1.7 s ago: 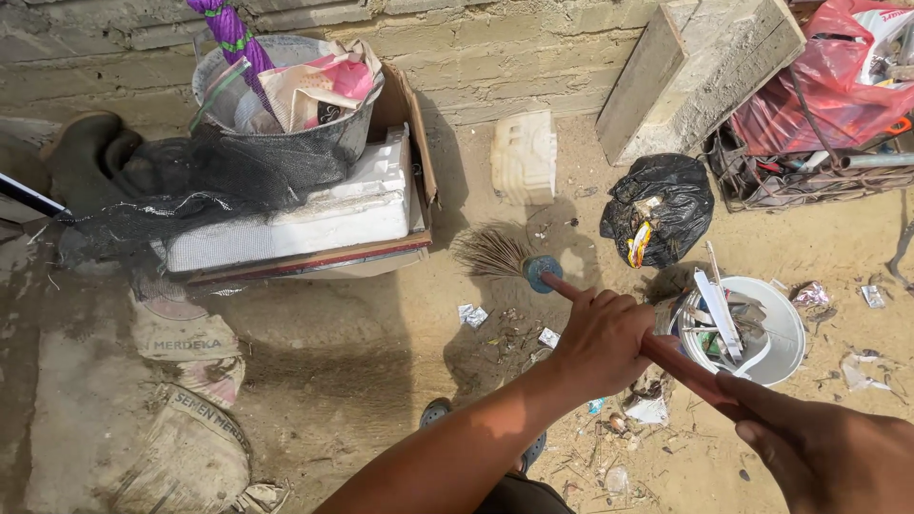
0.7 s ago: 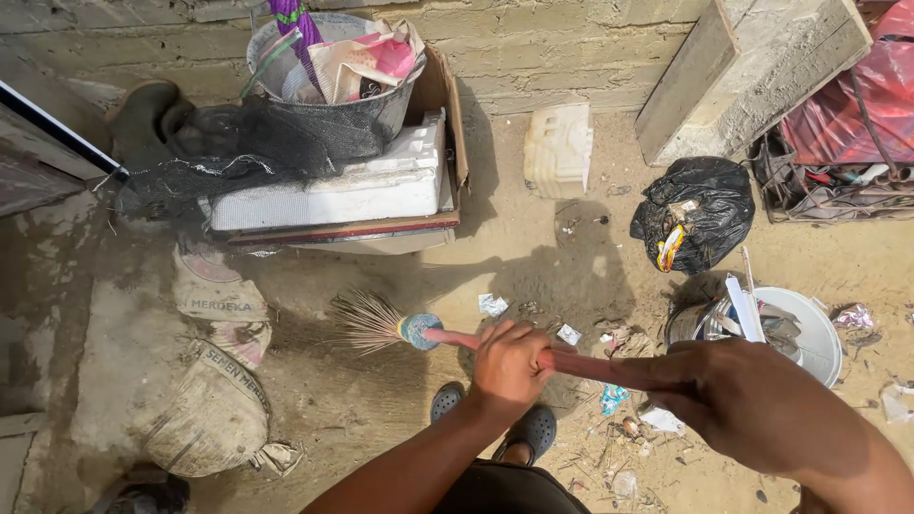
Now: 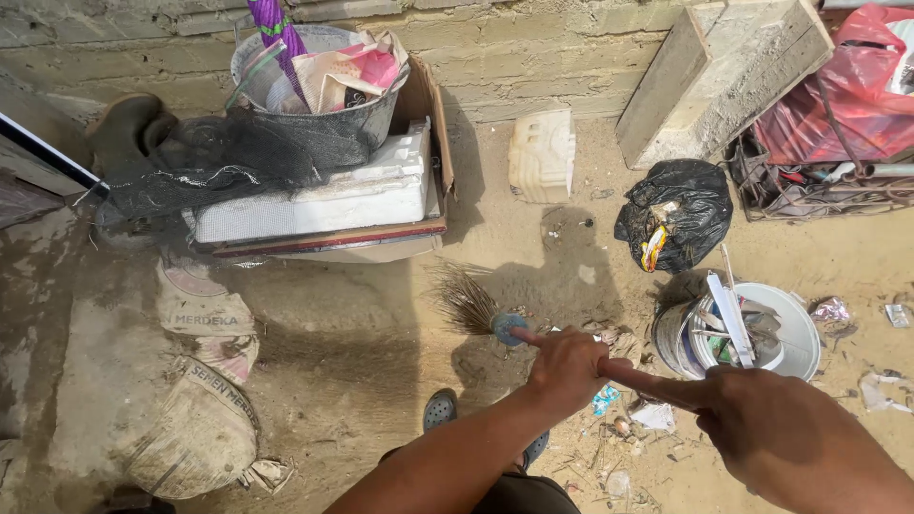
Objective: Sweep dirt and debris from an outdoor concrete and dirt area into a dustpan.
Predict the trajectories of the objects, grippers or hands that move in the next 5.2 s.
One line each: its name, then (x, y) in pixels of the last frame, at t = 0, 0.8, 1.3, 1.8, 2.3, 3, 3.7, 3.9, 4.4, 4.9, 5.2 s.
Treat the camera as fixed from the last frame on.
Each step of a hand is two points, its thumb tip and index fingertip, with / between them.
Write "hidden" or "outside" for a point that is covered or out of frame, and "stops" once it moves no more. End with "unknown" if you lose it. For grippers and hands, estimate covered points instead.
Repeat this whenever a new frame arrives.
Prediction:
stick broom with red handle: (526, 337) (656, 338) (746, 257) (626, 235) (654, 219) (628, 218) (674, 145) (696, 126) (623, 147) (713, 125) (693, 113)
beige plastic tub: (541, 154) (541, 154) (541, 154) (573, 136) (543, 137) (538, 132) (497, 135) stops
left hand: (618, 366)/(600, 366) (749, 430)/(744, 410) (779, 356)/(776, 354) (665, 321)/(668, 324) (712, 317)/(719, 323) (651, 286)/(655, 281) (701, 225)/(702, 218) (735, 208)/(725, 196) (629, 215)/(636, 206) (770, 212)/(781, 184) (698, 194)/(707, 166)
right hand: (702, 420)/(644, 370) outside/(833, 469) (861, 496)/(845, 397) (740, 416)/(731, 352) (767, 428)/(768, 359) (675, 343)/(681, 318) (720, 287)/(739, 255) (741, 258)/(763, 224) (695, 221)/(678, 172) (873, 232)/(846, 185) (755, 194)/(746, 143)

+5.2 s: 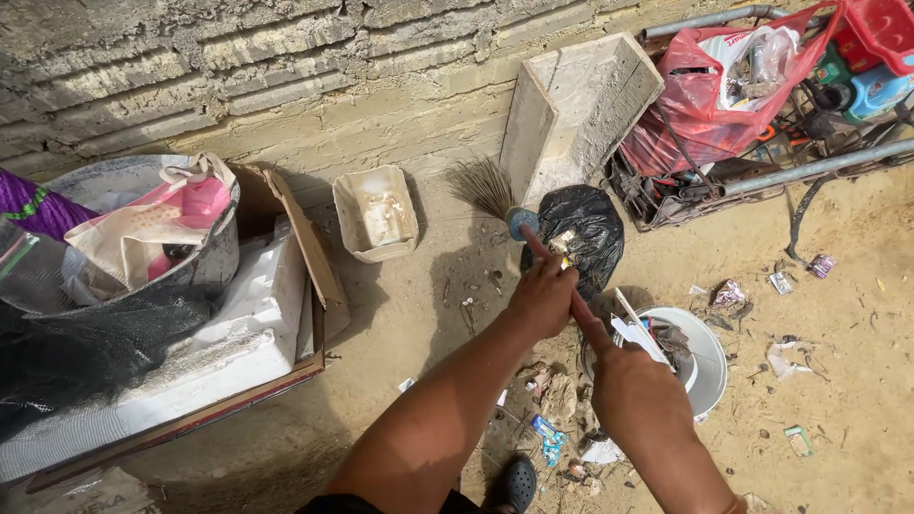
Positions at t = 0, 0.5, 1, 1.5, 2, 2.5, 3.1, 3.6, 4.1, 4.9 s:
stick broom with red handle: (534, 243) (589, 265) (582, 352) (557, 317) (566, 377) (573, 467) (637, 454) outside outside outside
left hand: (567, 305)/(568, 277) (654, 343)/(648, 326) (678, 413)/(645, 408) (627, 369)/(604, 362) (694, 448)/(657, 439) (675, 504)/(644, 502) (714, 511)/(686, 505) outside outside outside
right hand: (604, 365)/(584, 300) (697, 426)/(665, 348) (719, 504)/(664, 411) (670, 465)/(662, 414) outside/(711, 491) outside outside outside outside outside

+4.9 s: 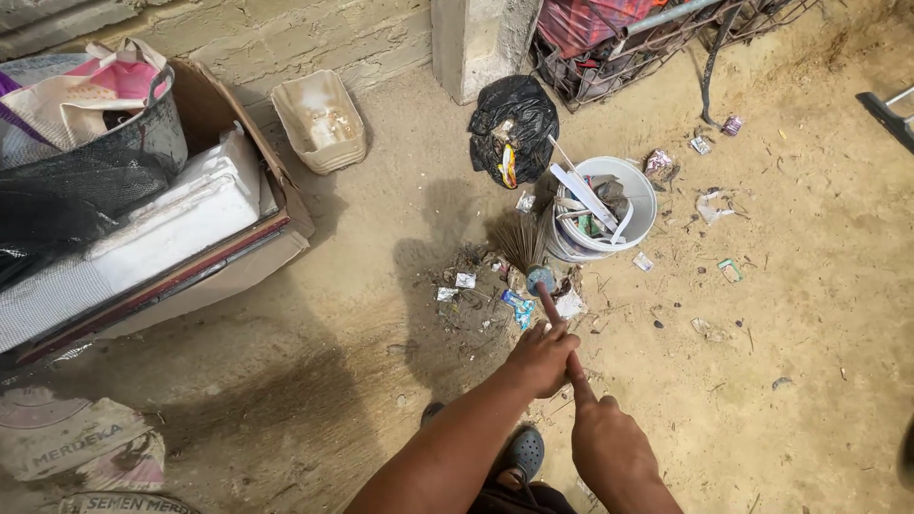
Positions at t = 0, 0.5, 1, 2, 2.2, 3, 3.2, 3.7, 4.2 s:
stick broom with red handle: (548, 304) (580, 330) (537, 336) (558, 335) (529, 304) (529, 347) (474, 355) (575, 410) (471, 419)
left hand: (573, 376)/(573, 344) (641, 405)/(628, 372) (576, 390)/(570, 375) (615, 408)/(609, 384) (585, 357)/(573, 339) (628, 394)/(608, 386) (554, 389)/(538, 386) (656, 472)/(642, 458) (543, 426)/(534, 427)
right hand: (602, 422)/(594, 359) (707, 457)/(655, 390) (623, 428)/(583, 375) (691, 490)/(641, 405) (653, 442)/(594, 367) (718, 466)/(647, 402) (607, 444)/(582, 419) outside/(699, 472) (653, 429)/(652, 459)

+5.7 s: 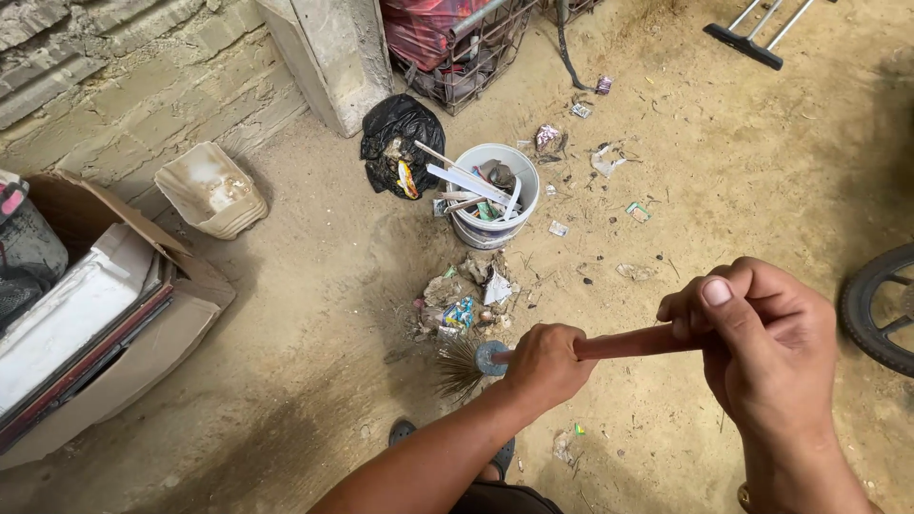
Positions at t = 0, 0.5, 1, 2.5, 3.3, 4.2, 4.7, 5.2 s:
stick broom with red handle: (507, 357) (732, 263) (811, 114) outside outside outside outside outside
left hand: (602, 348)/(582, 359) (733, 269)/(701, 281) (816, 132)/(762, 164) outside outside outside outside outside
right hand: (712, 284)/(709, 323) outside/(911, 178) outside outside outside outside outside outside

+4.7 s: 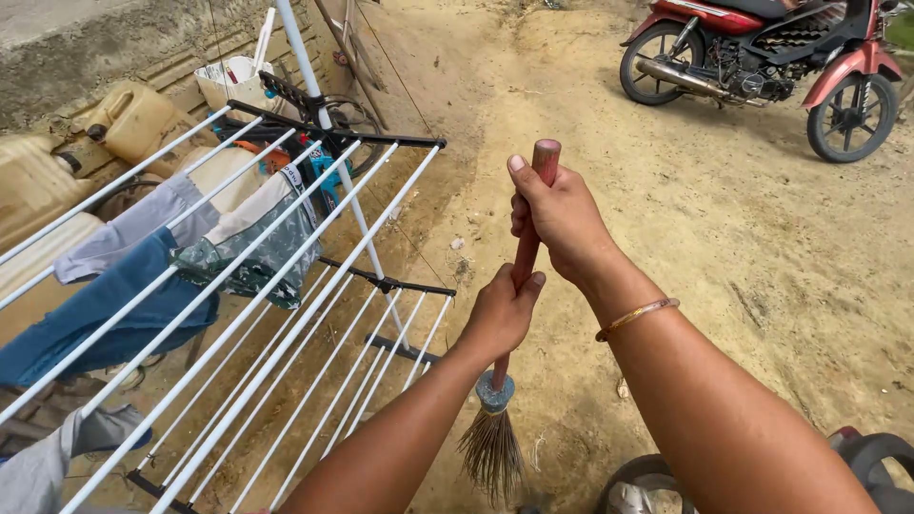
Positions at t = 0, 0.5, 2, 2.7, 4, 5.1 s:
stick broom with red handle: (510, 326) (545, 155) (516, 105) (568, 217) outside hidden
left hand: (540, 275)/(524, 286) (556, 127)/(547, 146) (476, 85)/(475, 105) (503, 204)/(499, 226) outside unknown
right hand: (512, 158)/(519, 193) (528, 35)/(536, 62) (441, 20)/(444, 44) (501, 146)/(489, 176) outside unknown

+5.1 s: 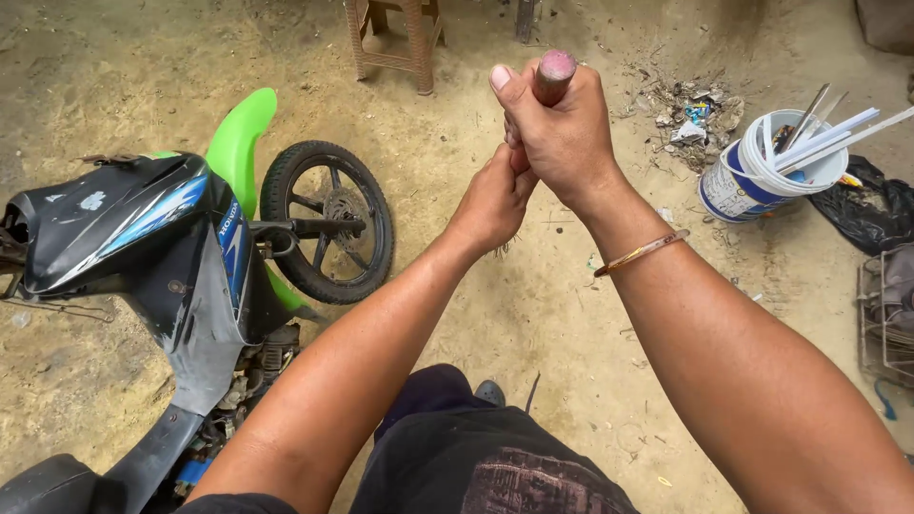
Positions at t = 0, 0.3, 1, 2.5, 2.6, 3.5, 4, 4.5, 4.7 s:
stick broom with red handle: (520, 160) (576, 14) outside outside outside outside outside outside outside
left hand: (536, 167)/(530, 150) (588, 33)/(578, 22) outside outside outside outside outside outside outside
right hand: (497, 76)/(519, 127) outside outside outside outside outside outside outside outside

